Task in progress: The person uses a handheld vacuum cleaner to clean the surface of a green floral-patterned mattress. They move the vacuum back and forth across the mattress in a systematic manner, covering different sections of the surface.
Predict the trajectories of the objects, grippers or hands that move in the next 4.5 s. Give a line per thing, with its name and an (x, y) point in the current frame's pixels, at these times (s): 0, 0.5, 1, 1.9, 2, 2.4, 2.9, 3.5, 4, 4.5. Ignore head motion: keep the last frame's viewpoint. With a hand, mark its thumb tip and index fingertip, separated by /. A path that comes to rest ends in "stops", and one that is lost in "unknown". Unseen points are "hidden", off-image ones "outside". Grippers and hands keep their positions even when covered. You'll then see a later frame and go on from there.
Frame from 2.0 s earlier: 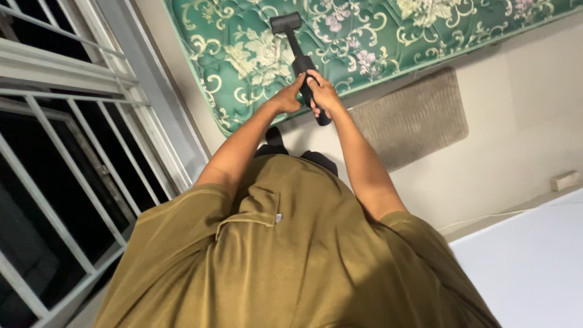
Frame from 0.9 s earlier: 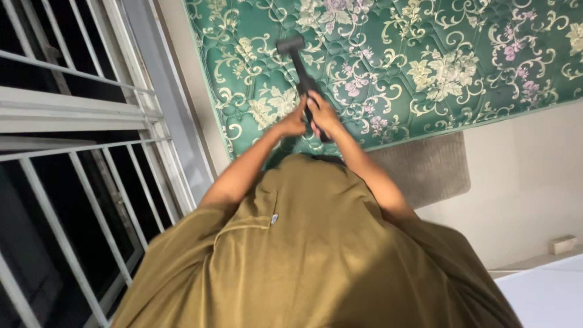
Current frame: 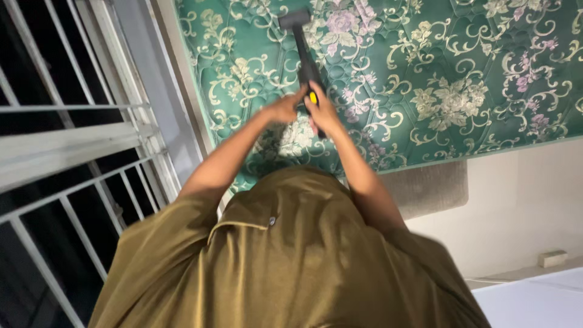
black handheld vacuum cleaner: (310, 75) (318, 52) (320, 119) (302, 168) (300, 157) (315, 214) (320, 233) (319, 260) (318, 242) (312, 225)
left hand: (293, 114)/(305, 85) (305, 90)/(312, 58) (310, 156)/(315, 124) (292, 195)/(304, 171) (293, 187)/(298, 160) (301, 240)/(312, 216) (310, 248)/(318, 226) (286, 287)/(289, 263) (308, 260)/(313, 237) (307, 242)/(311, 220)
right hand: (306, 100)/(310, 81) (315, 71)/(320, 56) (317, 140)/(320, 125) (305, 185)/(306, 170) (301, 177)/(304, 162) (315, 237)/(317, 220) (323, 260)/(325, 243) (320, 275)/(321, 258) (322, 270)/(322, 253) (315, 254)/(316, 237)

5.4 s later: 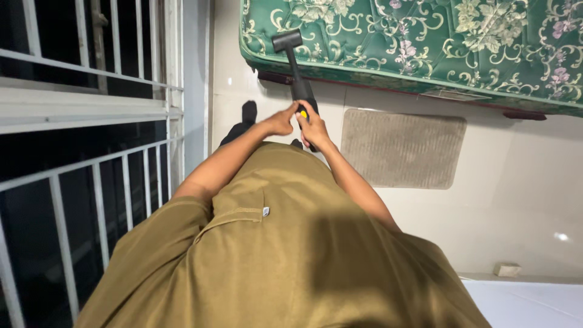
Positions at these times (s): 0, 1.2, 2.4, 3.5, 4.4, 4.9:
black handheld vacuum cleaner: (302, 92) (252, 82) (298, 63) (317, 7) outside outside
left hand: (287, 125)/(295, 100) (240, 107)/(257, 91) (285, 96)/(298, 67) (296, 45)/(317, 12) outside outside
right hand: (297, 116)/(299, 102) (245, 100)/(248, 89) (295, 77)/(299, 67) (315, 17)/(323, 11) outside outside

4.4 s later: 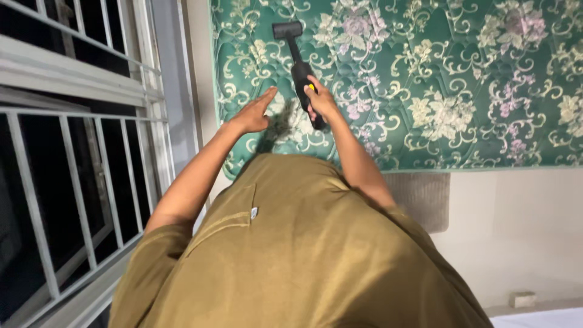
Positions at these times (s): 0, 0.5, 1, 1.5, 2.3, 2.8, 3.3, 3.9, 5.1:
black handheld vacuum cleaner: (302, 75) (305, 51) (314, 74) (328, 106) (315, 89) (336, 133) (319, 133) (307, 158) (310, 200)
left hand: (266, 119)/(274, 89) (308, 80)/(307, 57) (311, 112)/(311, 77) (317, 138)/(326, 109) (311, 124)/(314, 88) (316, 167)/(335, 139) (291, 160)/(314, 138) (280, 174)/(303, 156) (281, 211)/(309, 197)
right hand: (306, 89)/(308, 78) (306, 67)/(307, 56) (312, 85)/(313, 73) (331, 123)/(329, 111) (313, 99)/(314, 88) (337, 150)/(338, 138) (312, 148)/(318, 139) (295, 168)/(304, 160) (299, 209)/(308, 201)

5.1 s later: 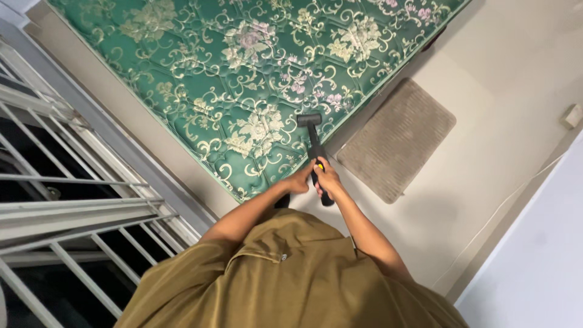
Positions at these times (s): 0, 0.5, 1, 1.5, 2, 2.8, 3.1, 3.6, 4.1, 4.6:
black handheld vacuum cleaner: (317, 156) (315, 121) (325, 111) (345, 66) (327, 26) (326, 15) (360, 56) (340, 28) (355, 41) (373, 68)
left hand: (306, 186)/(316, 156) (306, 148)/(315, 123) (316, 143)/(322, 116) (340, 99)/(347, 72) (328, 59)/(324, 38) (336, 47)/(323, 25) (353, 89)/(358, 65) (339, 60)/(337, 37) (355, 72)/(353, 45) (363, 105)/(370, 80)
right hand: (314, 166)/(317, 157) (313, 128)/(317, 123) (322, 118)/(326, 113) (351, 71)/(349, 68) (334, 26)/(331, 24) (332, 18)/(330, 17) (369, 58)/(364, 55) (345, 31)/(343, 30) (359, 44)/(356, 42) (384, 68)/(380, 66)

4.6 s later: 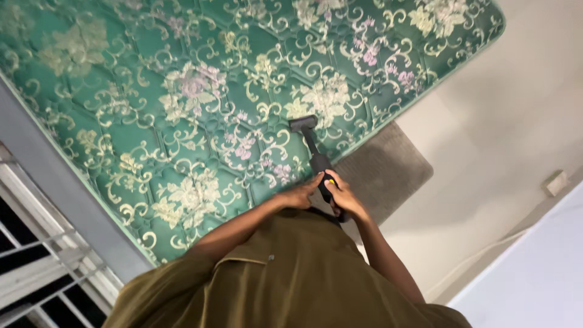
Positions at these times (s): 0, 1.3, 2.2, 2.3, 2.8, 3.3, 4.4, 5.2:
black handheld vacuum cleaner: (322, 167) (306, 202) (308, 221) (313, 215) (322, 210) (340, 198) (400, 145) (413, 113)
left hand: (307, 202)/(320, 173) (290, 228)/(303, 200) (289, 248)/(310, 223) (300, 246)/(316, 213) (299, 234)/(322, 211) (317, 221)/(340, 201) (377, 176)/(397, 148) (402, 122)/(398, 122)
right hand: (327, 182)/(326, 172) (301, 220)/(307, 209) (306, 244)/(312, 233) (312, 232)/(317, 222) (323, 227)/(327, 218) (343, 212)/(346, 204) (403, 158)/(403, 151) (421, 118)/(403, 124)

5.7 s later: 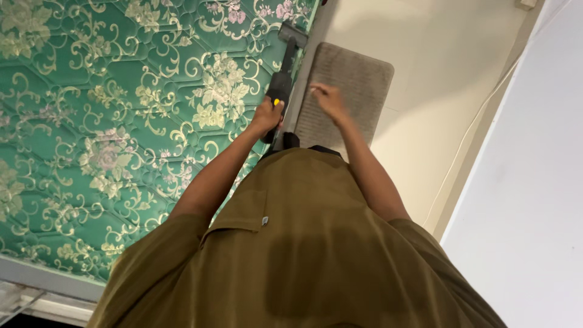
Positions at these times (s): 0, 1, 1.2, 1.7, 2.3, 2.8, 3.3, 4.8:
black handheld vacuum cleaner: (281, 87) (290, 69) (285, 78) (288, 80) (279, 102) (257, 179) (255, 204) (258, 160)
left hand: (283, 102)/(277, 102) (294, 80)/(293, 91) (289, 91)/(286, 96) (293, 95)/(285, 98) (285, 118)/(276, 119) (260, 197)/(254, 195) (258, 226)/(253, 221) (261, 177)/(261, 182)
right hand: (313, 91)/(310, 85) (308, 95)/(297, 78) (303, 106)/(291, 83) (301, 108)/(293, 81) (297, 127)/(289, 104) (278, 197)/(267, 174) (275, 220)/(263, 202) (276, 172)/(261, 158)

